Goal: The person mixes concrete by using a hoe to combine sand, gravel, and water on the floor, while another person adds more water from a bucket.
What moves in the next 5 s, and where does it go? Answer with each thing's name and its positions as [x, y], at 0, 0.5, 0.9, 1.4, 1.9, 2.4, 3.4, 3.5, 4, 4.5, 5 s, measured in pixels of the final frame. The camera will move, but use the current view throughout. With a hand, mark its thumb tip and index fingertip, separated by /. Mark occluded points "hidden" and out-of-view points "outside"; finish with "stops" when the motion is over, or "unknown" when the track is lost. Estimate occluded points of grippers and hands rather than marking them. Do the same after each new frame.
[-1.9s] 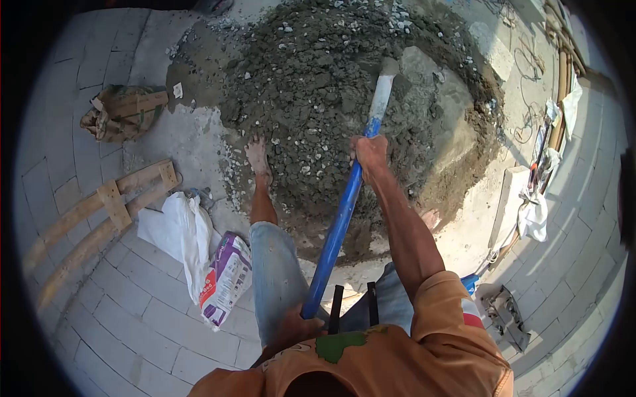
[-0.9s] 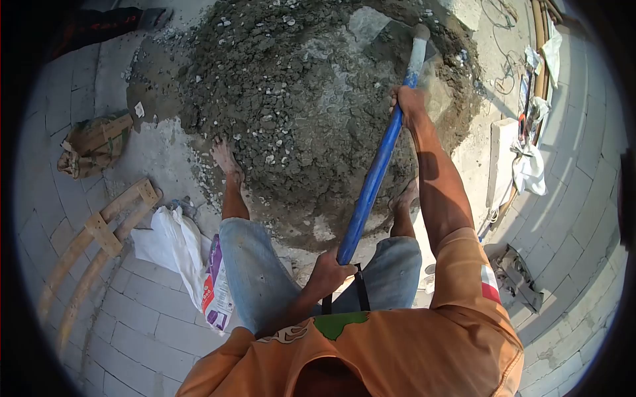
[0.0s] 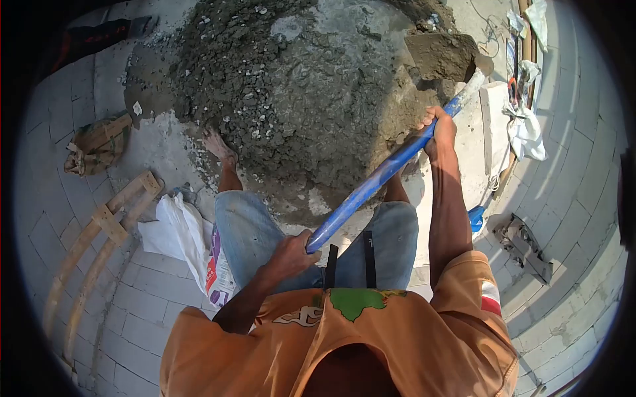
hoe with blue handle: [412, 149] [335, 199] [394, 175] [351, 159] [303, 170] [246, 141] [279, 105] [289, 118] [283, 111] [285, 117] [286, 126]
left hand: [318, 251]/[310, 241] [245, 306]/[237, 296] [262, 252]/[253, 245] [309, 277]/[299, 267] [239, 308]/[232, 305] [274, 269]/[270, 267] [301, 234]/[304, 232] [261, 208]/[268, 209] [233, 114]/[236, 117] [162, 176]/[166, 177] [257, 213]/[240, 198]
right hand: [430, 105]/[434, 109] [344, 169]/[345, 170] [405, 148]/[406, 151] [357, 122]/[354, 124] [290, 146]/[293, 147] [245, 96]/[246, 99] [271, 71]/[272, 73] [267, 85]/[268, 87] [265, 77]/[268, 79] [270, 71]/[272, 76] [265, 74]/[266, 78]

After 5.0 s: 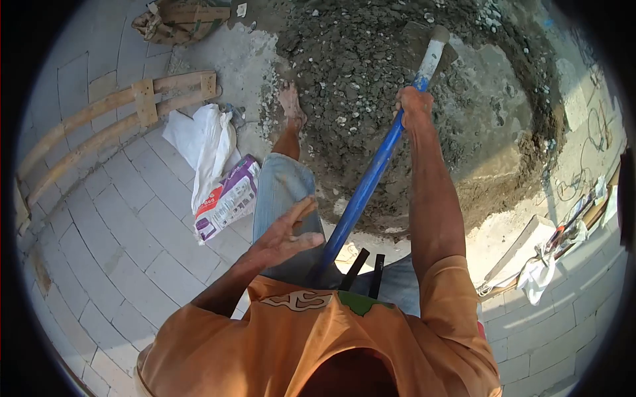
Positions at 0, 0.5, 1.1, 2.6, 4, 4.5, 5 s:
hoe with blue handle: [386, 151] [382, 144] [345, 206] [331, 242] [346, 249] [335, 151] [360, 244]
left hand: [323, 239]/[307, 198] [332, 252]/[324, 238] [295, 296]/[298, 287] [290, 313]/[291, 305] [266, 303]/[265, 292] [317, 256]/[314, 251] [291, 296]/[290, 287]
right hand: [403, 89]/[400, 93] [397, 85]/[398, 87] [371, 154]/[370, 155] [340, 207]/[340, 209] [348, 227]/[349, 230] [340, 102]/[344, 104] [369, 209]/[369, 213]

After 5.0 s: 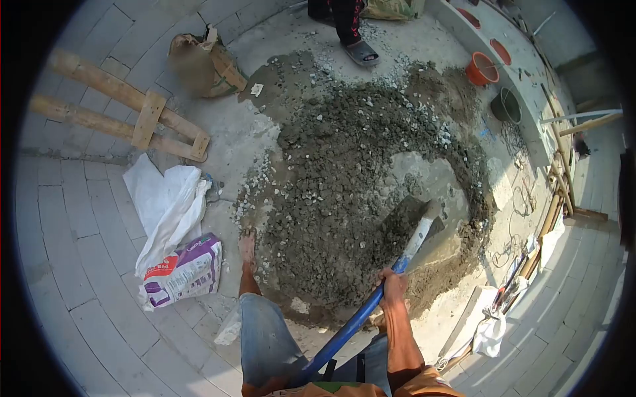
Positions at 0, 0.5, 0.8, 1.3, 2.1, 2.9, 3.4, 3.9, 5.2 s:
hoe with blue handle: [376, 298] [378, 191] [372, 249] [393, 298] [361, 262] [418, 229] [365, 319] [461, 301] [448, 316]
left hand: [292, 369]/[287, 360] [346, 274]/[341, 270] [333, 346]/[328, 341] [287, 379]/[286, 366] [322, 362]/[317, 357] [379, 308]/[372, 305] [273, 385]/[266, 376] [378, 349]/[375, 342] [350, 364]/[345, 358]
right hand: [382, 267]/[383, 270] [389, 154]/[389, 157] [379, 213]/[378, 216] [407, 268]/[408, 269] [369, 228]/[369, 232] [428, 196]/[428, 200] [377, 288]/[379, 292] [480, 278]/[480, 282] [460, 300]/[459, 304]

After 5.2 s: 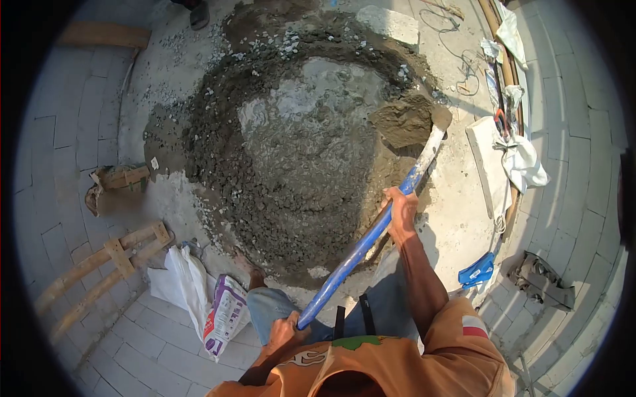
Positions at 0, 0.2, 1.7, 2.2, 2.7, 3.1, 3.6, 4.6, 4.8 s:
hoe with blue handle: [386, 216] [377, 233] [297, 325] [435, 267] [429, 267] [411, 296] [413, 338] [458, 318] [471, 309]
left hand: [307, 324]/[300, 320] [299, 347]/[287, 338] [260, 377]/[252, 371] [398, 349]/[380, 353] [413, 338]/[400, 330] [409, 343]/[403, 335] [405, 365]/[398, 352] [441, 347]/[431, 340] [453, 345]/[442, 338]
right hand: [388, 187]/[391, 192] [384, 194]/[388, 199] [448, 284]/[449, 282] [489, 264]/[491, 261] [529, 251]/[529, 255] [539, 231]/[540, 231] [527, 274]/[527, 273] [551, 252]/[550, 251] [569, 234]/[568, 239]

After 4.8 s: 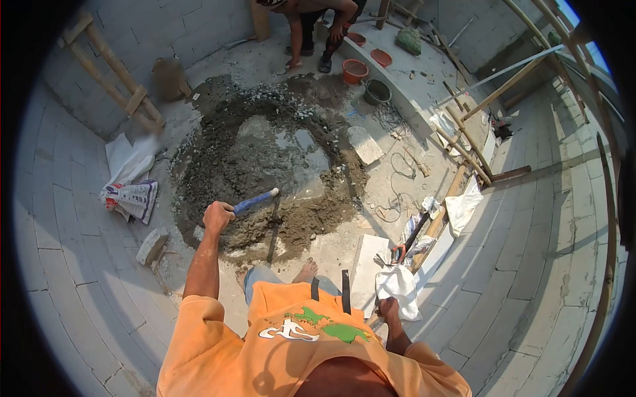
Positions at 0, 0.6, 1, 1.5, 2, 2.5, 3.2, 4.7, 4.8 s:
hoe with blue handle: [253, 201] [261, 196] [259, 193] [249, 193] [256, 191] [266, 189] stops
left hand: [231, 216]/[231, 207] [238, 204]/[237, 198] [237, 198]/[238, 194] [234, 197]/[235, 194] [236, 201]/[237, 195] [246, 202]/[248, 197] [243, 196]/[242, 197] [243, 194]/[244, 192] [244, 193]/[244, 191]
right hand: [381, 297]/[379, 303] [372, 313]/[377, 314] [379, 294]/[385, 292] [366, 292]/[368, 294] [380, 274]/[384, 277] [413, 222]/[415, 223] [397, 234]/[397, 237] [384, 257]/[386, 258] [384, 256]/[386, 258]

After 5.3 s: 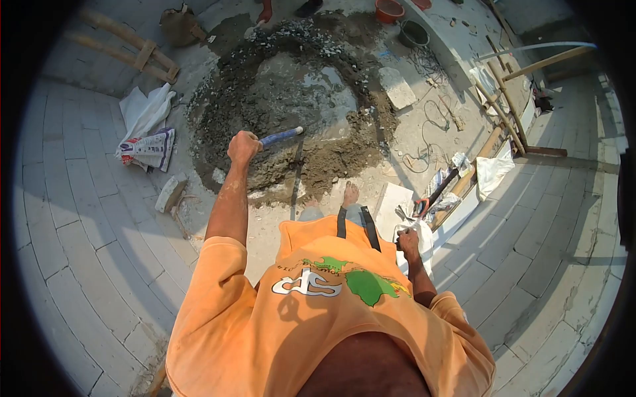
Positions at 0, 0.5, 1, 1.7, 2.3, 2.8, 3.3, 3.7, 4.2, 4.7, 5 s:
hoe with blue handle: [277, 138] [281, 140] [298, 161] [362, 109] [375, 167] [316, 172] [275, 171] [299, 168] [320, 174] [307, 131] [292, 109]
left hand: [259, 145]/[257, 140] [260, 149]/[256, 146] [285, 198]/[281, 182] [333, 99]/[335, 101] [404, 182]/[400, 171] [273, 247]/[257, 223] [205, 229]/[211, 233] [232, 201]/[231, 200] [281, 140]/[279, 140] [282, 86]/[278, 85] [220, 58]/[215, 60]
right hand: [400, 229]/[400, 232] [398, 243]/[398, 246] [394, 245]/[396, 245] [439, 198]/[438, 201] [380, 139]/[376, 145] [342, 130]/[346, 133] [293, 134]/[295, 136] [336, 145]/[338, 148] [355, 190]/[356, 192] [326, 153]/[327, 155] [309, 118]/[307, 120]

